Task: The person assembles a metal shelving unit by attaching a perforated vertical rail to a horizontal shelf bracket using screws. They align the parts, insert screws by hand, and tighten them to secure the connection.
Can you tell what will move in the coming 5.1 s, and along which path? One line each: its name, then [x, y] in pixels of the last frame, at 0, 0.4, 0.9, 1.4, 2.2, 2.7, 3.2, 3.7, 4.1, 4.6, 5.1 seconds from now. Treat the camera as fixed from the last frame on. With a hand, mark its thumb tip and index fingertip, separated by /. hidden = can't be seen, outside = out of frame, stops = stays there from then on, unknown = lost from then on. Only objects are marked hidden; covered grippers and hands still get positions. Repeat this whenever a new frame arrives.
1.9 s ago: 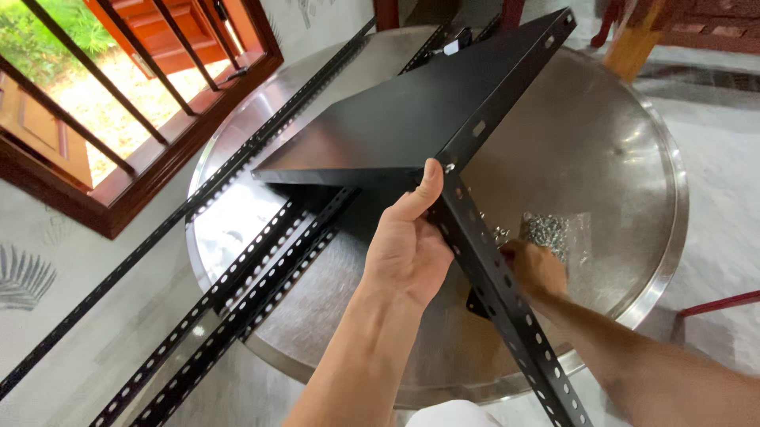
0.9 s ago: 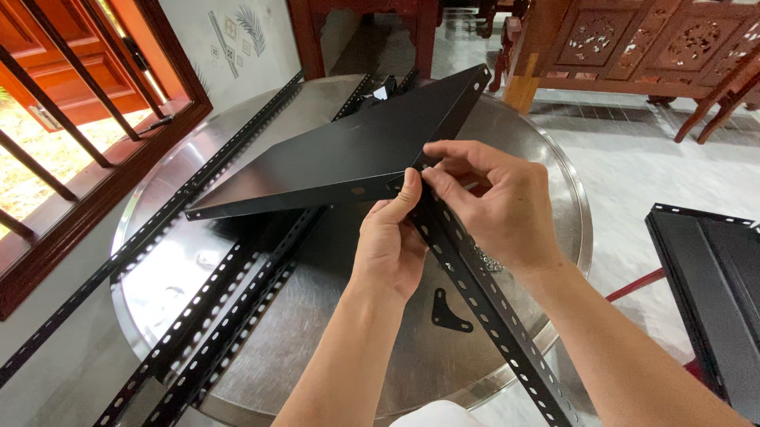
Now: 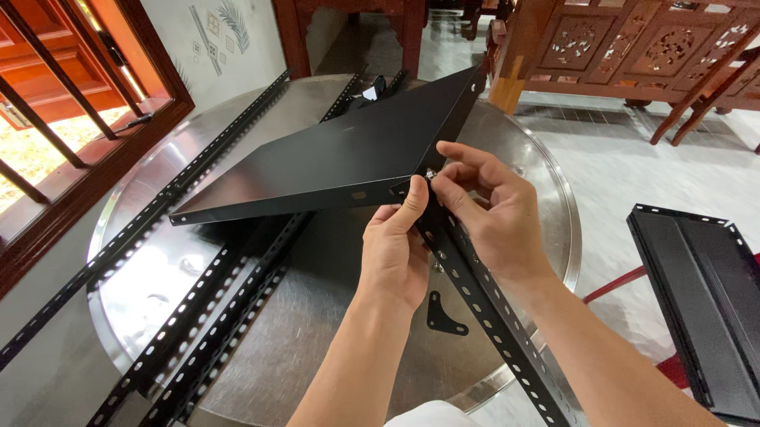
left hand: [413, 181]/[415, 201] [412, 184]/[414, 203] [413, 180]/[414, 199] [410, 177]/[414, 198] [410, 185]/[411, 183] [411, 184]/[410, 198] [407, 184]/[406, 183] [403, 177]/[397, 184] [397, 175]/[397, 183] stops
right hand: [437, 183]/[435, 163] [446, 176]/[435, 165] [445, 178]/[433, 168] [443, 185]/[434, 171] [429, 185]/[432, 178] [436, 190]/[432, 183] [436, 194]/[434, 175] [441, 191]/[430, 164] [423, 183]/[421, 170] [429, 182]/[420, 170] [423, 179]/[427, 153]

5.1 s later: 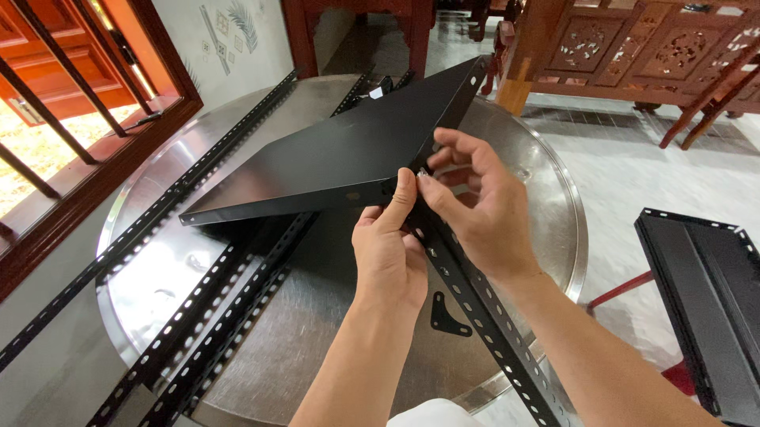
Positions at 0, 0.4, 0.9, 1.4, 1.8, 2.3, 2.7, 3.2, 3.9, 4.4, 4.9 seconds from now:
black perforated angle rail: [482, 304] [480, 303] [480, 304] [478, 306] [478, 306] [473, 306] [472, 302] [465, 292] [459, 292] [462, 277] [458, 272]
left hand: [400, 175]/[402, 187] [399, 176]/[402, 187] [396, 175]/[397, 188] [394, 177]/[394, 193] [394, 177]/[390, 195] [396, 173]/[390, 196] [372, 176]/[396, 187] [365, 181]/[403, 190] [356, 181]/[389, 185] [367, 178]/[396, 196] [362, 172]/[400, 180]
right hand: [427, 178]/[431, 152] [427, 178]/[432, 163] [428, 182]/[423, 160] [423, 177]/[430, 155] [418, 177]/[419, 170] [456, 203]/[450, 210] [455, 193]/[450, 196] [443, 176]/[444, 180] [458, 213]/[459, 213] [461, 179]/[462, 182] [457, 178]/[459, 180]

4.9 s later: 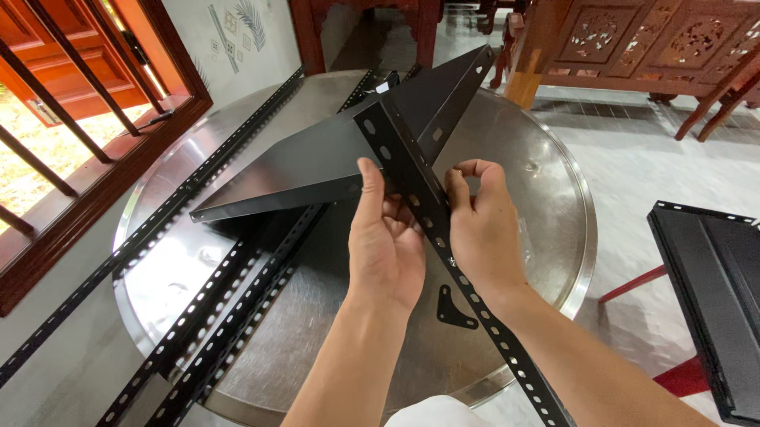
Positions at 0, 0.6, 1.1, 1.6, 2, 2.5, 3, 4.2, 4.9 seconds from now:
black perforated angle rail: [457, 263] [450, 267] [447, 266] [449, 261] [449, 259] [448, 261] [444, 265] stops
left hand: [362, 164]/[400, 172] [403, 166]/[389, 173] [393, 162]/[385, 173] [394, 162]/[382, 171] [393, 161]/[381, 168] [390, 162]/[381, 170] [377, 164]/[375, 174] [358, 167]/[381, 180] [363, 165]/[390, 167]
right hand: [457, 170]/[459, 172] [446, 174]/[451, 177] [440, 172]/[443, 174] [439, 170]/[441, 171] [441, 165]/[445, 165] [438, 172]/[439, 172] [441, 174]/[442, 175] [446, 174]/[451, 174] [444, 167]/[447, 168]

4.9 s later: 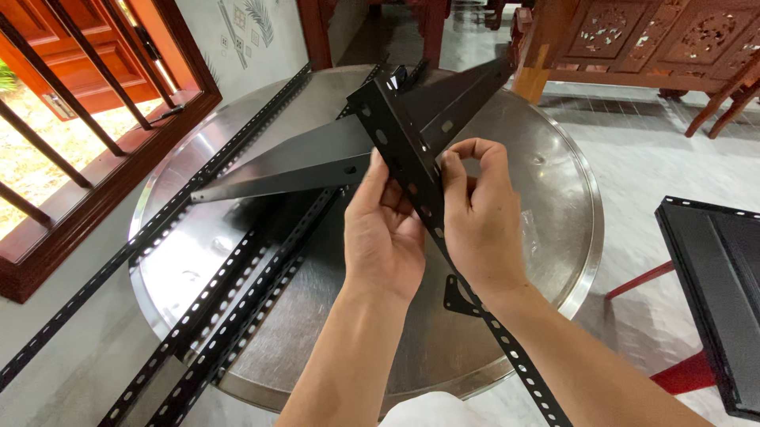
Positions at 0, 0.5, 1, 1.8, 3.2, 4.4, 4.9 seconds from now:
black perforated angle rail: [449, 251] [451, 256] [464, 255] [464, 264] [463, 260] [463, 246] [466, 249]
left hand: [372, 154]/[398, 156] [407, 159]/[400, 167] [406, 158]/[402, 174] [398, 159]/[395, 174] [403, 162]/[401, 178] stops
right hand: [452, 156]/[456, 158] [454, 164]/[454, 165] [441, 145]/[438, 131] [463, 168]/[459, 161] [430, 156]/[435, 151] [441, 233]/[452, 249] [467, 210]/[470, 225]

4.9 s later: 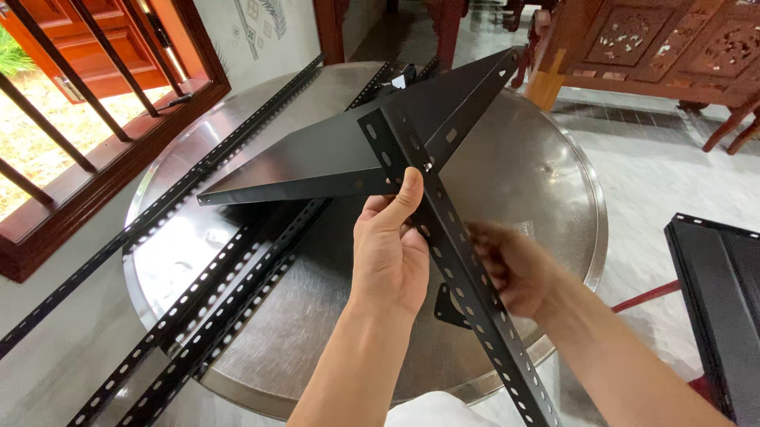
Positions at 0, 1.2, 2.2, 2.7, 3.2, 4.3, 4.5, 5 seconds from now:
left hand: [407, 175]/[401, 190] [401, 178]/[394, 195] [402, 175]/[395, 194] [402, 178]/[396, 192] [401, 177]/[397, 194] [369, 175]/[400, 174] [367, 176]/[397, 177] [378, 159]/[398, 184]
right hand: [469, 223]/[470, 239] [492, 179]/[467, 171] [490, 172]/[465, 160] [494, 159]/[478, 173] [474, 165]/[457, 164] [467, 191]/[453, 214] stops

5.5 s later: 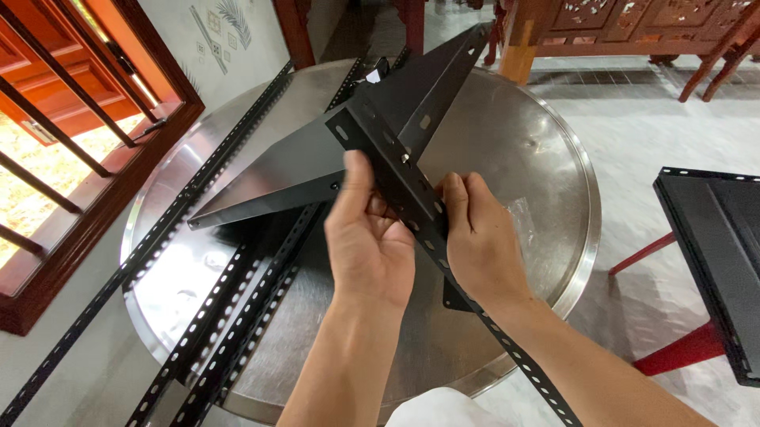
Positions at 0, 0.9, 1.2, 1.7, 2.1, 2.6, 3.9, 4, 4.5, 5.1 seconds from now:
black metal shelf panel: [344, 135] [344, 146] [352, 139] [349, 146] [339, 139] [336, 143] [327, 140] [328, 143] [320, 145] [321, 139]
black perforated angle rail: [444, 259] [448, 257] [449, 254] [464, 251] [472, 266] [460, 270] [450, 278] [452, 279] [459, 279] [470, 273]
small silver bolt: [405, 158] [408, 153] [408, 154] hidden hidden hidden [374, 129] [374, 129] [378, 140] [383, 136]
left hand: [346, 158]/[383, 163] [345, 162]/[387, 165] [347, 162]/[390, 164] [350, 161]/[382, 174] [325, 142]/[357, 149] [327, 147]/[365, 150] [358, 142]/[358, 163] [358, 140]/[359, 159] [360, 154]/[365, 165] [364, 152]/[370, 167]
right hand: [451, 177]/[445, 203] [451, 175]/[446, 203] [451, 174]/[442, 202] [468, 166]/[456, 197] [475, 182]/[462, 212] [457, 184]/[451, 210] [447, 194]/[443, 215] [453, 185]/[444, 202] [389, 144]/[389, 127] [390, 139]/[392, 129]

